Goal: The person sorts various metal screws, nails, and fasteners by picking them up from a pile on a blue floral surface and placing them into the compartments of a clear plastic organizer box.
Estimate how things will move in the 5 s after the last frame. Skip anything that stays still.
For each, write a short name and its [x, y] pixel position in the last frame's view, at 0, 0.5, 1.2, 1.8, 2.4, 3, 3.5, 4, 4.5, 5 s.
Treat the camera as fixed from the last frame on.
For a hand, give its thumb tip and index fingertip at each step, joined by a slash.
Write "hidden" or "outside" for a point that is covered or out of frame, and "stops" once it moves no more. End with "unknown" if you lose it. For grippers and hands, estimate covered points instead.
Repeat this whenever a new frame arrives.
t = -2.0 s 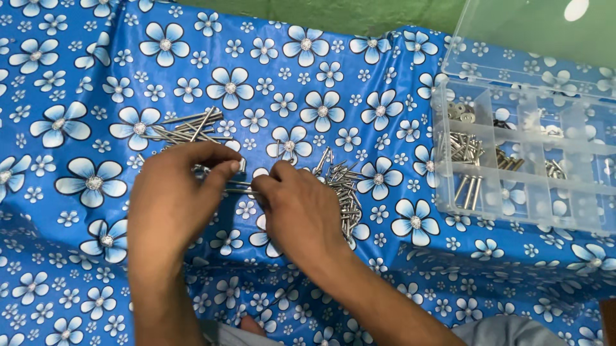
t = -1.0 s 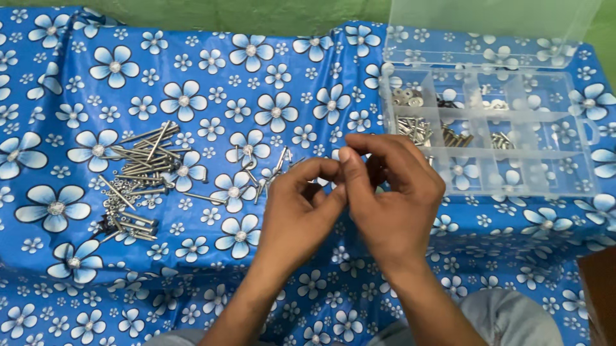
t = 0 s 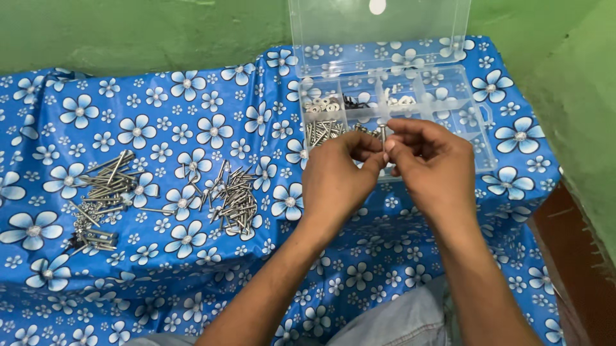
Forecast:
silver bolt: [383, 137] [342, 141] hidden hidden hidden hidden hidden hidden hidden hidden
silver bolt: hidden hidden hidden hidden hidden [194, 194] [257, 170] [279, 157] [309, 138] hidden
silver bolt: hidden hidden hidden hidden hidden hidden [262, 184] [298, 156] [334, 150] hidden
left hand: [383, 155]/[377, 150] [342, 155]/[334, 149] [264, 164]/[257, 159] [126, 170]/[127, 164] [91, 172]/[93, 168] [182, 187]/[189, 178] [259, 184]/[261, 179] [286, 165]/[295, 158] [310, 143]/[314, 138] [324, 142]/[314, 122]
right hand: [390, 143]/[392, 123] [352, 150]/[349, 131] [285, 162]/[280, 151] [168, 235]/[172, 230] [117, 252]/[134, 228] [203, 196]/[206, 186] [263, 173]/[259, 158] [302, 154]/[300, 145] [342, 143]/[353, 112] [362, 151]/[388, 113]

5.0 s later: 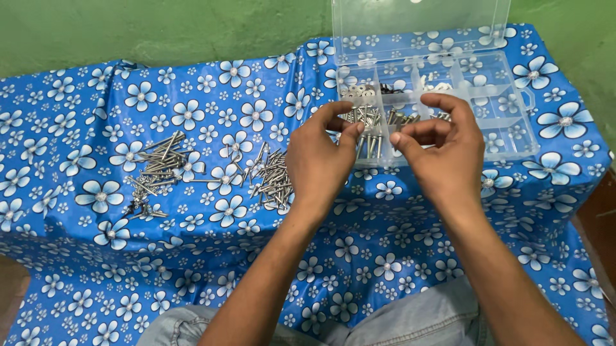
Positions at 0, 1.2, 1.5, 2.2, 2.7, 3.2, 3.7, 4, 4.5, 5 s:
silver bolt: hidden hidden hidden hidden hidden hidden [238, 163] [280, 139] [365, 133] [377, 135]
left hand: [358, 127]/[348, 107] [272, 145]/[264, 132] [216, 158]/[212, 149] [139, 167]/[144, 158] [141, 167]/[144, 158] [165, 167]/[165, 159] [237, 168]/[238, 159] [284, 152]/[282, 148] [362, 136]/[356, 131] [374, 135]/[368, 123]
right hand: [395, 138]/[424, 100] [321, 146]/[322, 127] [260, 167]/[259, 156] [183, 199]/[173, 183] [174, 192]/[176, 188] [186, 185]/[192, 183] [243, 155]/[244, 147] [282, 139]/[279, 119] [365, 122]/[363, 104] [379, 117]/[379, 103]

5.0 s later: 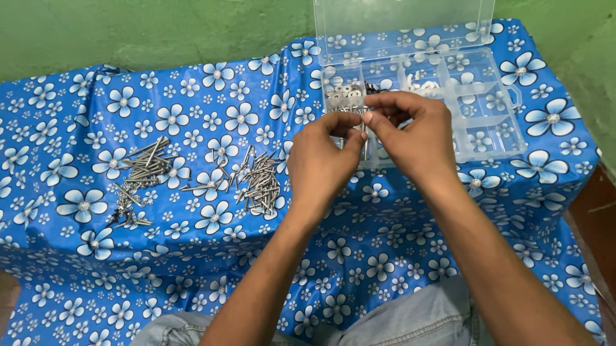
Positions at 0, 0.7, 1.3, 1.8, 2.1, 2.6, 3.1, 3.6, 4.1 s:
silver bolt: [366, 135] [355, 143] hidden hidden hidden hidden hidden hidden hidden
left hand: [363, 135]/[357, 123] [346, 141]/[338, 129] [289, 165]/[279, 155] [234, 174]/[224, 166] [169, 169]/[174, 165] [127, 180]/[132, 172] [100, 184]/[105, 176] [86, 191]/[93, 182] [81, 192]/[88, 184]
right hand: [368, 116]/[367, 102] [357, 134]/[358, 119] [297, 147]/[297, 135] [247, 169]/[245, 158] [224, 181]/[223, 171] [212, 197]/[212, 186] [209, 192]/[213, 186] [143, 232]/[150, 226] [135, 214]/[146, 205]

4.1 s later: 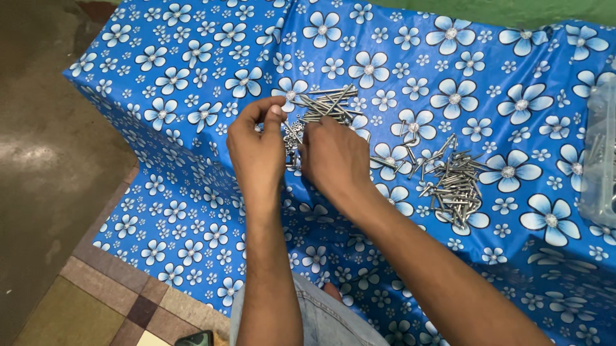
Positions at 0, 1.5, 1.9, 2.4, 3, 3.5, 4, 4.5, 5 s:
long steel nail: hidden [575, 165] outside outside hidden hidden hidden outside outside
left hand: [275, 107]/[278, 101] [552, 164]/[543, 157] outside outside [598, 172]/[601, 158] [575, 171]/[575, 158] [468, 155]/[467, 143] [328, 111]/[333, 103] [323, 108]/[329, 102]
right hand: [301, 147]/[312, 142] [543, 183]/[553, 160] outside outside outside outside [596, 148]/[596, 134] [373, 120]/[361, 105] [347, 93]/[344, 91]

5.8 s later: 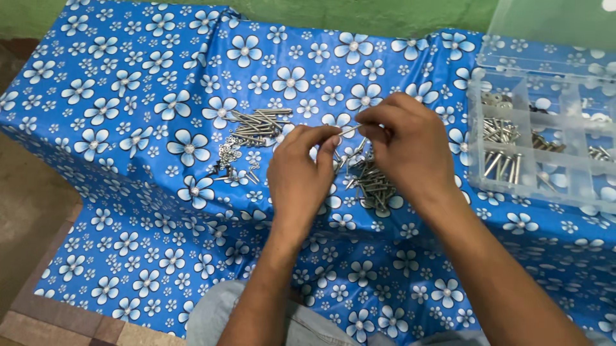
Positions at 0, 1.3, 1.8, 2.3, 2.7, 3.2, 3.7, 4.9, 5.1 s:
long steel nail: [349, 130] hidden [549, 181] [549, 181] [549, 181] [549, 181] [549, 181] hidden hidden
long steel nail: hidden hidden hidden hidden hidden [319, 133] [387, 119] hidden hidden
left hand: [336, 137]/[338, 130] [444, 187]/[448, 168] [390, 158]/[391, 141] [275, 129]/[272, 121] [265, 128]/[264, 121] [306, 138]/[309, 129] [375, 146]/[377, 137] [434, 182]/[440, 159] [431, 181]/[440, 158]
right hand: [362, 127]/[359, 118] [549, 170]/[552, 156] [442, 168]/[441, 154] [305, 129]/[300, 122] [280, 130]/[286, 127] [333, 135]/[333, 128] [382, 133]/[394, 102] [562, 176]/[564, 150] [559, 172]/[555, 152]

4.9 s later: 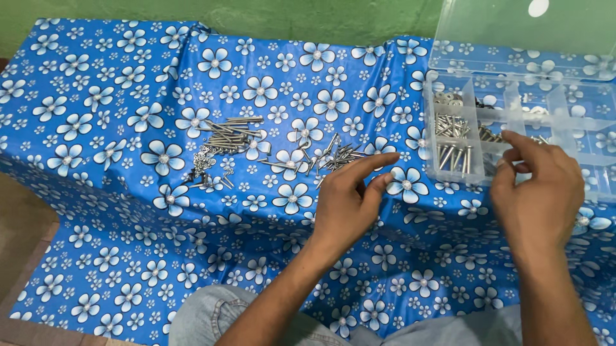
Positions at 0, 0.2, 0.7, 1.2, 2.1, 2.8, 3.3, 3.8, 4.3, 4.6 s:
pair of long steel nails: hidden hidden hidden hidden [299, 134] [320, 129] [330, 128] [336, 129] [348, 135] [365, 133]
left hand: [392, 178]/[397, 156] [390, 177]/[397, 155] [324, 148]/[323, 131] [243, 139]/[245, 128] [284, 141]/[287, 133] [316, 146]/[312, 143] [330, 149]/[330, 147] [333, 150]/[342, 148] [346, 157]/[355, 158] [362, 160]/[370, 159]
right hand: [507, 166]/[506, 143] [504, 163]/[498, 145] [363, 149]/[353, 136] [255, 144]/[253, 131] [311, 131]/[315, 123] [325, 124]/[324, 105] [329, 143]/[331, 138] [338, 149]/[340, 142] [348, 154]/[348, 149] [366, 150]/[367, 146]

